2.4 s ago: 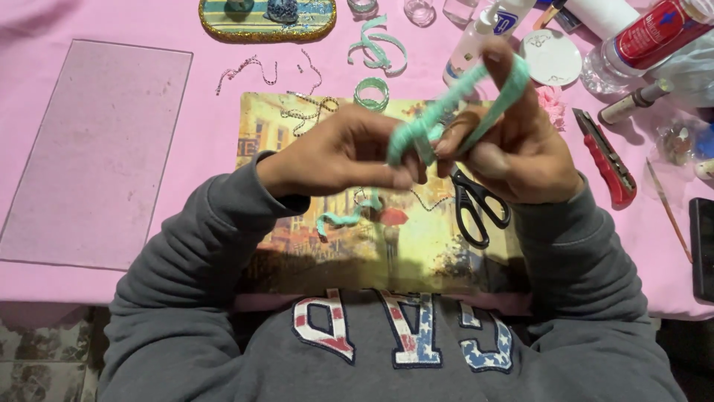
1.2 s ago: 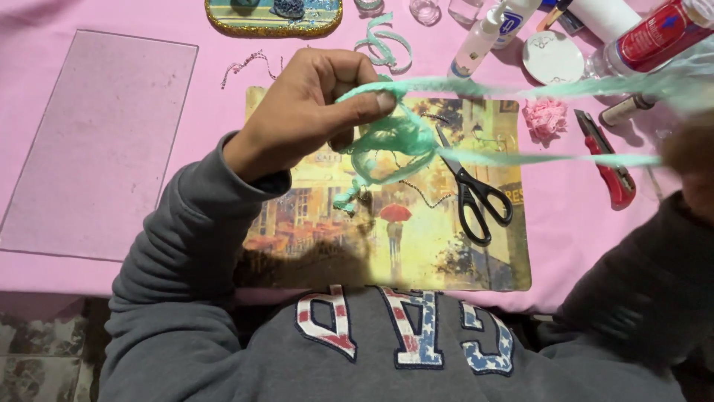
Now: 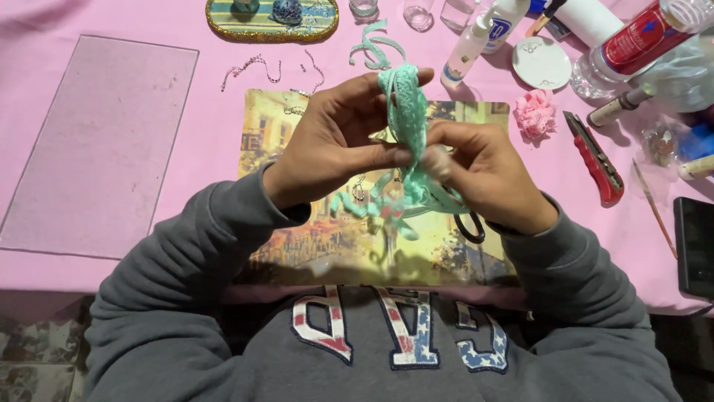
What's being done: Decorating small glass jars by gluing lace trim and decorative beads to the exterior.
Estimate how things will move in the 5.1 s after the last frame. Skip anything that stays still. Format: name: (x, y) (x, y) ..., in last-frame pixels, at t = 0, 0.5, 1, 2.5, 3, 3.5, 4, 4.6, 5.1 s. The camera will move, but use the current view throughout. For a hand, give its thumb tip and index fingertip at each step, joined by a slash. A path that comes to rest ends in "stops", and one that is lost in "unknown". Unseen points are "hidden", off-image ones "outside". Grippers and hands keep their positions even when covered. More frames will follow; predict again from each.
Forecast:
long mint green lace trim: (411, 151) (436, 136) (419, 151) (399, 145) (405, 143) (413, 157) (401, 159) (406, 162) (407, 154)
left hand: (411, 159)/(419, 78) (339, 169)/(337, 171) (402, 152)/(401, 134) (369, 127)/(348, 120) (409, 132)/(401, 136) (396, 131)/(384, 125) (389, 121)/(388, 125) (421, 171)/(414, 157) (405, 160)/(395, 130)
right hand: (425, 159)/(415, 170) (550, 71)/(541, 84) (489, 84)/(463, 101) (503, 92)/(496, 87) (445, 128)/(474, 95) (440, 146)/(437, 157) (438, 169)/(429, 172) (430, 156)/(433, 148) (422, 145)/(421, 124)

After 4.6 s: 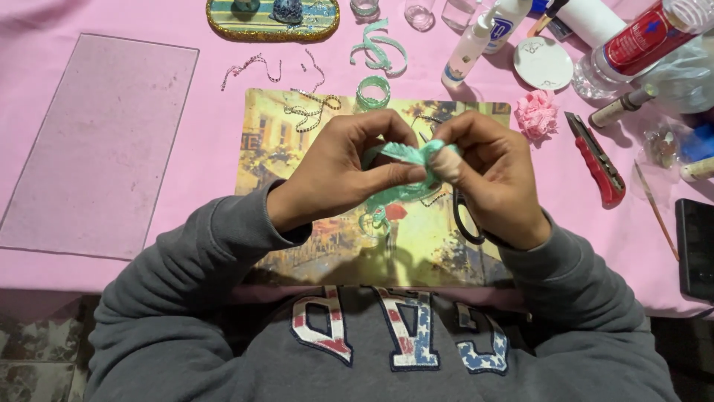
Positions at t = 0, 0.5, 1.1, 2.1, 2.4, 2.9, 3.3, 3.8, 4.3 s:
long mint green lace trim: (408, 162) (409, 154) (423, 179) (399, 161) (409, 156) (399, 144) (396, 152) (409, 157) (405, 152)
left hand: (423, 171)/(416, 157) (407, 160)/(397, 130) (411, 188)/(411, 181) (384, 150)/(379, 139) (395, 139)/(384, 139) (385, 125)/(378, 123) (383, 133)/(380, 129) (386, 142)/(397, 141) (387, 151)/(385, 149)
right hand: (432, 156)/(435, 148) (424, 145)/(424, 124) (484, 135)/(477, 115) (508, 145)/(513, 128) (572, 194)/(580, 175) (664, 314)/(634, 274) (668, 315)/(640, 326) (462, 180)/(470, 150) (445, 146)/(442, 140)

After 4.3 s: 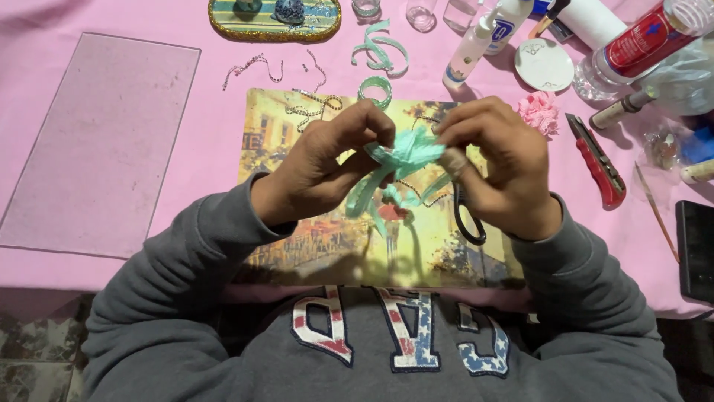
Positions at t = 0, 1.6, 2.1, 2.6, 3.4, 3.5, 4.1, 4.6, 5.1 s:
long mint green lace trim: (406, 154) (445, 105) (445, 207) (462, 201) (414, 155) (414, 155) (414, 179) (420, 183) (409, 185)
left hand: (388, 152)/(386, 150) (155, 73)/(175, 41) (338, 261)/(341, 227) (448, 209)/(456, 181) (402, 157)/(401, 149) (401, 157)/(394, 146) (406, 176)/(401, 173) (411, 184)/(401, 180) (410, 169)/(406, 178)

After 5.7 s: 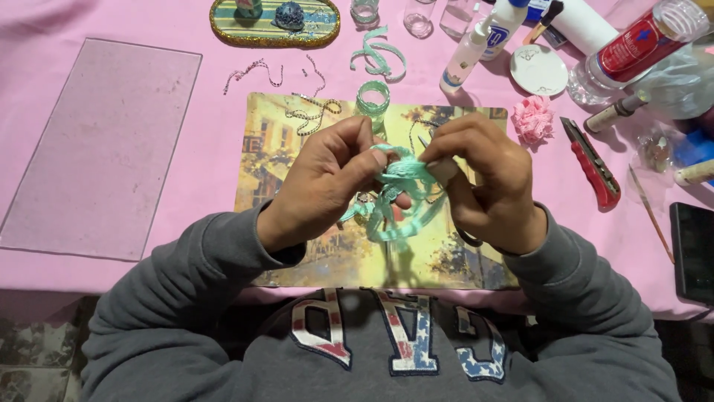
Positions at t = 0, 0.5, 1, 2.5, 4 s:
long mint green lace trim: (404, 181) (419, 177) (397, 183) (394, 165) (390, 164)
left hand: (387, 153)/(366, 166) (379, 156)/(357, 167) (332, 159)/(313, 174) (415, 175)/(402, 155) (406, 181)/(386, 166)
right hand: (442, 156)/(427, 158) (475, 170)/(497, 179) (697, 125)/(702, 91) (398, 172)/(415, 133) (423, 152)/(410, 160)

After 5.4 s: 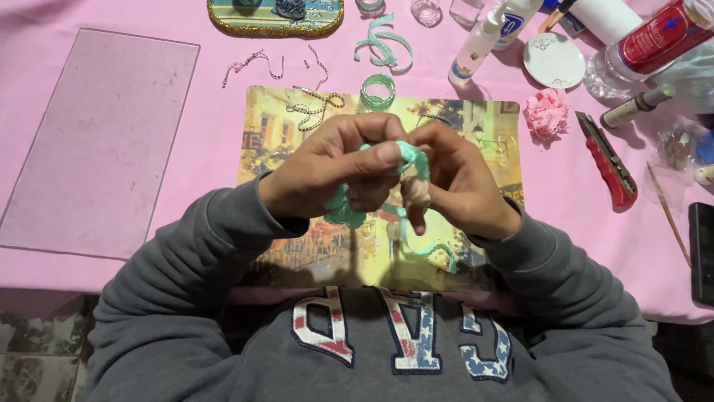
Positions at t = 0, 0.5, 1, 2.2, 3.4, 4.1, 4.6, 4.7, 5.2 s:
long mint green lace trim: (408, 162) (398, 152) (415, 158) (421, 166) (412, 177) (395, 173) (397, 158) stops
left hand: (392, 154)/(394, 169) (380, 142)/(363, 161) (410, 161)/(403, 175) (402, 168)/(397, 180) (418, 174)/(410, 160) (410, 184)/(406, 178) (408, 170)/(400, 164) (405, 166)/(401, 162) (405, 163)/(394, 158)
right hand: (408, 184)/(402, 157) (426, 150)/(420, 144) (447, 142)/(429, 148) unknown

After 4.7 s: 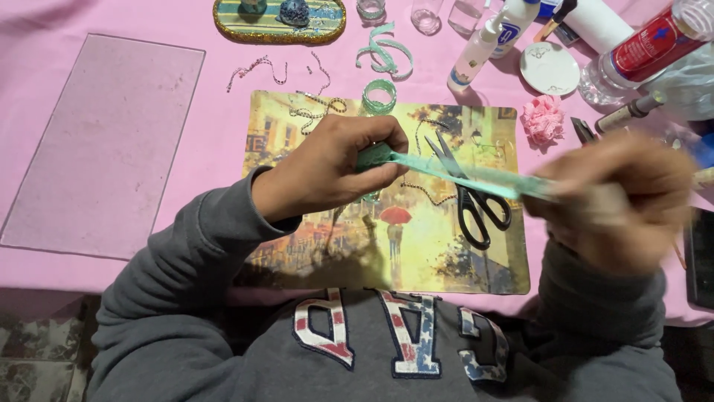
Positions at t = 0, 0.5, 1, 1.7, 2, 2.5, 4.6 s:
long mint green lace trim: (396, 160) (399, 157) (396, 159) (397, 168) (396, 171) (414, 182) (568, 206)
left hand: (405, 168)/(400, 164) (405, 164)/(394, 159) (389, 159)/(398, 152) (379, 157)/(391, 154) (386, 160)/(396, 157) (413, 186)/(412, 172) (586, 161)/(641, 131)
right hand: (578, 192)/(560, 183) (628, 146)/(681, 187) (607, 329)/(663, 220) (585, 348)/(513, 304) (627, 308)/(591, 319) (435, 167)/(428, 158) (609, 129)/(610, 107)

